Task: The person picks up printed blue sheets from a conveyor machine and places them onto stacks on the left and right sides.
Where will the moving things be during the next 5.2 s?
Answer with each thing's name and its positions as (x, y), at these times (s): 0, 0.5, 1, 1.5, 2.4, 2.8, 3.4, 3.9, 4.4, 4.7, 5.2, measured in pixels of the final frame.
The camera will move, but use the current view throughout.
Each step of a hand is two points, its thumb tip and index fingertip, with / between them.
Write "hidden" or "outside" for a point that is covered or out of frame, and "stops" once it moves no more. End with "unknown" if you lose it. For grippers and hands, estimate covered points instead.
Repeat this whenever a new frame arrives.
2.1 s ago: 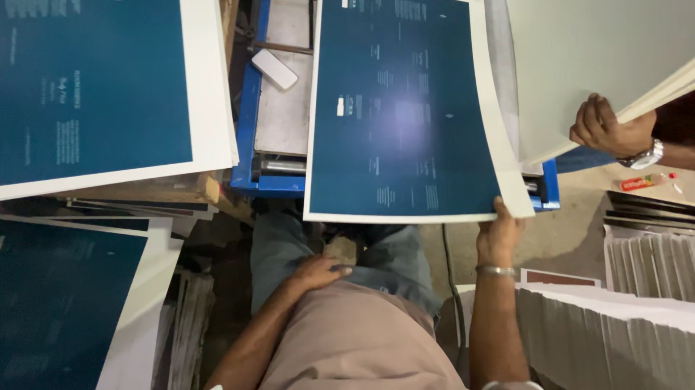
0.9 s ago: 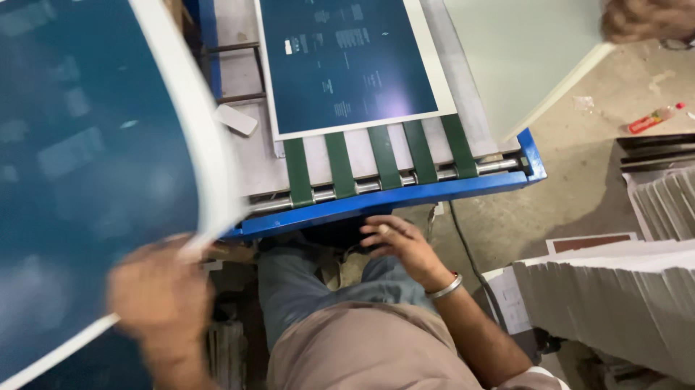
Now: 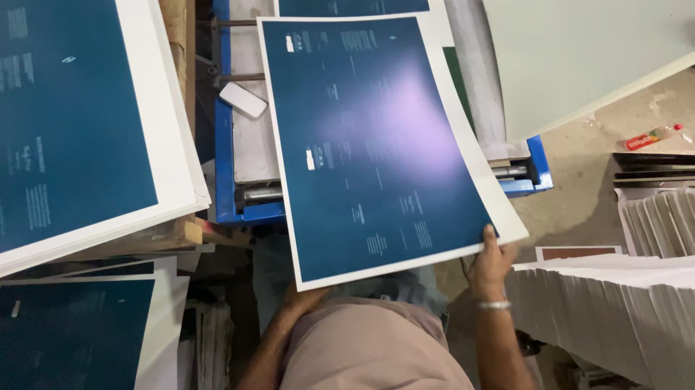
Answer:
blue printed sheet: (375, 146) (384, 157) (371, 98) (386, 32) (386, 32) (386, 32) hidden hidden hidden hidden hidden
blue printed sheet: (65, 114) (65, 114) (65, 114) (52, 122) (162, 150) (330, 122) (365, 145) (341, 108) (204, 145) stops
blue printed sheet: hidden hidden hidden hidden outside (55, 140) (63, 154) (31, 175) outside (81, 206) (323, 129)
left hand: (332, 277)/(332, 268) (314, 259)/(325, 249) (324, 286)/(322, 276) (175, 227)/(132, 202) (357, 259)/(349, 230) (212, 242)/(178, 209) (178, 228)/(150, 217) (188, 238)/(156, 215) (131, 229)/(113, 203) (332, 248)/(317, 208) (210, 224)/(157, 185)
right hand: (489, 227)/(494, 221) (498, 261)/(501, 251) (470, 181)/(471, 175) (434, 213)/(426, 209) (360, 218)/(350, 206) (471, 180)/(479, 168) (489, 237)/(498, 227) (457, 182)/(452, 177) (407, 209)/(393, 204) (349, 226)/(335, 207) (477, 188)/(481, 170)

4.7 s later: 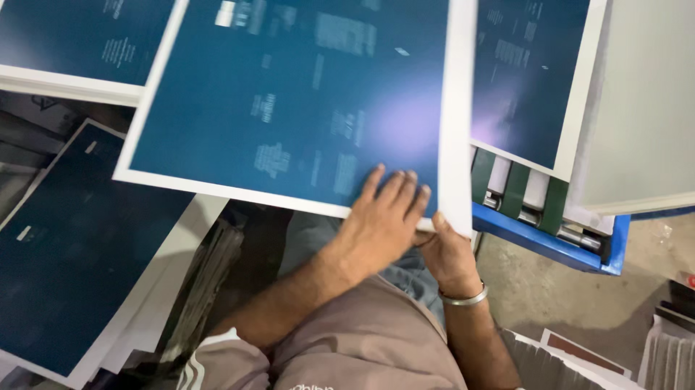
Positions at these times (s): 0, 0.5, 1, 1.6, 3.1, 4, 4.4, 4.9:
blue printed sheet: (304, 76) (449, 117) (478, 152) (490, 154) (598, 30) (598, 30) hidden hidden
blue printed sheet: (76, 32) (76, 32) (152, 56) (223, 22) (325, 86) (468, 156) (487, 159) (508, 137)
blue printed sheet: hidden hidden hidden hidden (170, 6) (220, 30) (218, 30) outside
left hand: (415, 225)/(423, 183) (317, 152)/(296, 95) (307, 138)/(298, 86) (304, 125)/(311, 92) (416, 233)/(415, 184) (304, 134)/(276, 106) (331, 155)/(304, 124) (350, 150)/(330, 118)
right hand: (437, 214)/(428, 192) (550, 239)/(560, 225) (557, 281)/(565, 271) (550, 292)/(560, 286) (454, 194)/(455, 185) (541, 293)/(552, 284) (574, 289)/(586, 281) (561, 253)/(572, 244)

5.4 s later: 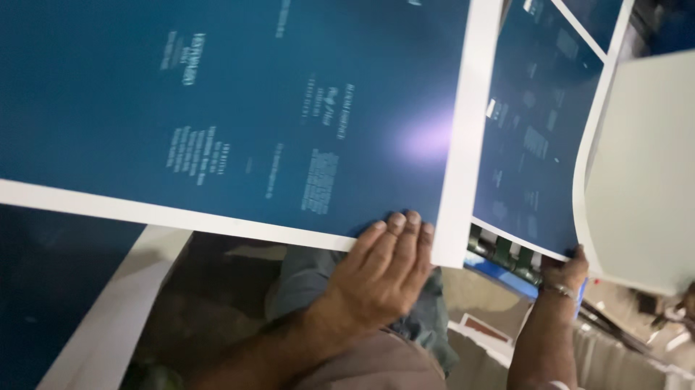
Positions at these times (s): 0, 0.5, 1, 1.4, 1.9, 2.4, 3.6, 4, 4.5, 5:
blue printed sheet: (532, 130) (544, 84) (544, 84) (544, 84) (544, 84) hidden hidden hidden hidden hidden
blue printed sheet: (250, 97) (242, 106) (254, 107) (373, 122) (480, 156) (522, 187) (679, 78) stops
blue printed sheet: hidden hidden hidden hidden (442, 76) (460, 60) (528, 6) outside (638, 293) outside
left hand: (422, 250)/(426, 229) (426, 253)/(426, 227) (428, 254)/(429, 227) (474, 262)/(495, 229) (439, 294)/(441, 247) (378, 214)/(384, 188) (404, 156)/(419, 137) (485, 304)/(504, 272) (373, 209)/(376, 177) (379, 204)/(389, 175)
right hand: (584, 237)/(574, 227) (532, 233)/(521, 229) (520, 260)/(523, 253) (521, 290)/(507, 263) (543, 285)/(552, 278) (553, 307)/(565, 302) (526, 302)/(508, 278) (541, 280)/(540, 264) (532, 307)/(536, 303) (541, 338)/(544, 332)

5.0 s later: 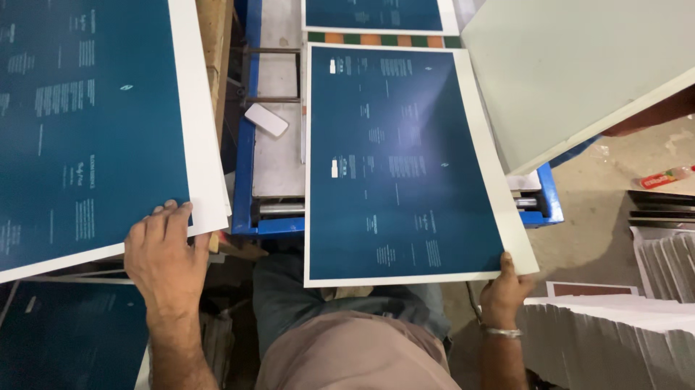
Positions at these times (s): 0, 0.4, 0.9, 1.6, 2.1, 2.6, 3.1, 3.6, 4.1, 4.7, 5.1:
blue printed sheet: (396, 163) (381, 115) (419, 64) (419, 64) (419, 64) (419, 64) hidden hidden hidden hidden hidden
blue printed sheet: (87, 125) (55, 129) (126, 116) (156, 116) (304, 148) (398, 150) (381, 128) (470, 60) stops
blue printed sheet: hidden hidden hidden hidden (96, 139) (103, 148) (94, 155) (138, 111) (139, 105) (279, 134) (370, 134)
left hand: (206, 228)/(185, 206) (207, 228)/(186, 211) (202, 241)/(179, 213) (156, 224)/(149, 204) (349, 266)/(328, 226) (204, 231)/(183, 210) (201, 232)/(189, 218) (187, 244)/(173, 212) (167, 229)/(157, 201) (317, 267)/(299, 227) (213, 214)/(175, 185)
right hand: (507, 253)/(510, 245) (487, 178)/(491, 170) (445, 233)/(435, 230) (389, 234)/(377, 227) (416, 207)/(422, 202) (499, 246)/(511, 240) (481, 202)/(487, 195) (442, 228)/(434, 223) (416, 227)/(404, 220) (433, 203)/(435, 203) (484, 216)/(492, 206)

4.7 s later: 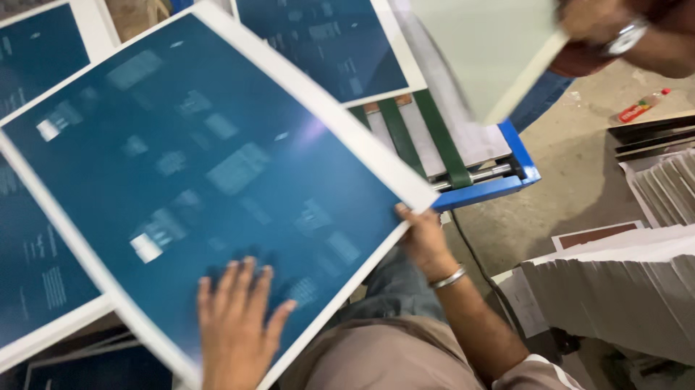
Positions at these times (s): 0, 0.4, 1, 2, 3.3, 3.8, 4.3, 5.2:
blue printed sheet: (206, 190) (314, 158) (325, 155) (364, 55) (364, 55) hidden hidden hidden
blue printed sheet: (33, 260) (33, 260) outside (157, 208) (377, 171) (349, 155) (321, 106) (300, 56)
blue printed sheet: hidden hidden hidden hidden hidden (52, 193) (22, 209) outside
left hand: (291, 300)/(265, 265) (178, 273)/(131, 254) (164, 274)/(140, 270) (181, 273)/(169, 243) (317, 223)/(311, 197) (146, 261)/(121, 258) (143, 266)/(127, 259) (148, 278)/(119, 266)
right hand: (399, 204)/(401, 202) (452, 203)/(457, 192) (467, 214)/(472, 211) (400, 231)/(392, 227) (457, 226)/(455, 223) (482, 213)/(484, 204) (430, 168)/(427, 167) (347, 129)/(357, 105)

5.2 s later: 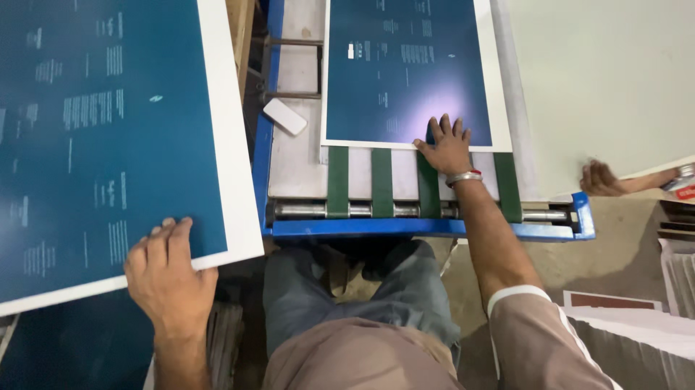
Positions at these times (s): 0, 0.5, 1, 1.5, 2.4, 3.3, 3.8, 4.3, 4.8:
blue printed sheet: (103, 135) (127, 130) (338, 144) (408, 154) (365, 110) (365, 110) (365, 110) hidden hidden
blue printed sheet: hidden hidden (115, 136) (116, 140) (54, 183) (411, 137) (414, 169) (412, 155) (417, 120)
left hand: (205, 243)/(184, 226) (194, 225)/(190, 204) (292, 242)/(266, 207) (211, 222)/(190, 206) (201, 211)/(197, 209) (364, 306)/(362, 302) (356, 290)/(359, 289) (364, 315)/(367, 304) (262, 238)/(244, 214)
right hand: (420, 140)/(437, 117) (390, 207)/(369, 186) (480, 209)/(490, 194) (521, 253)/(532, 242) (419, 234)/(405, 225) (529, 235)/(535, 226) (524, 281)/(527, 271) (530, 259)/(535, 250) (519, 215)/(517, 209)

